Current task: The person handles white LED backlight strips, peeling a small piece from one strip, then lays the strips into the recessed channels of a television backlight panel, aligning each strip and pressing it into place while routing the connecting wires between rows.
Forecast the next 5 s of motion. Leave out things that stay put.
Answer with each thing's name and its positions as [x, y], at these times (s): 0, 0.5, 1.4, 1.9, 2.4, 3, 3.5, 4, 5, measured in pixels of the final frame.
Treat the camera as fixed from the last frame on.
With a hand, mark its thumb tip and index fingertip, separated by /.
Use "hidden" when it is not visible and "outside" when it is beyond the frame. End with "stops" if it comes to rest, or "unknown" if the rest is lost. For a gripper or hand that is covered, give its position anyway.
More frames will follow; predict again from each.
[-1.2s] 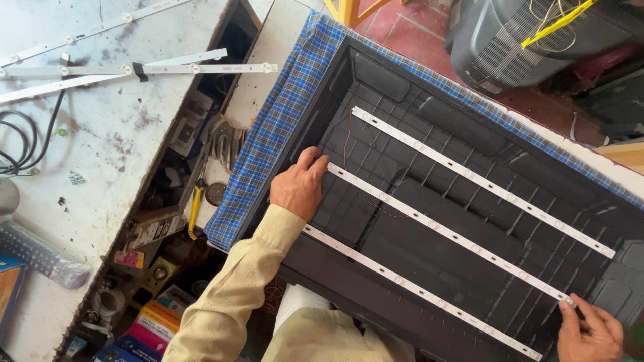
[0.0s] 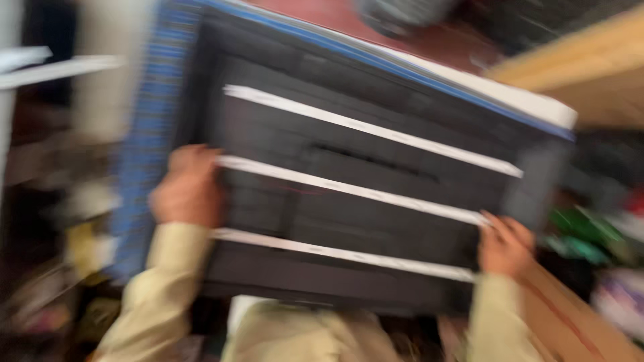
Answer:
white LED backlight strip: [350, 189] [321, 186] [354, 190] stops
right hand: [482, 219]/[489, 208] [483, 222]/[493, 212] [476, 225]/[484, 217] [476, 224]/[484, 217] [476, 225]/[484, 219] [477, 224]/[486, 217] [467, 257]/[469, 249] [444, 269]/[449, 260] [467, 277]/[474, 272]

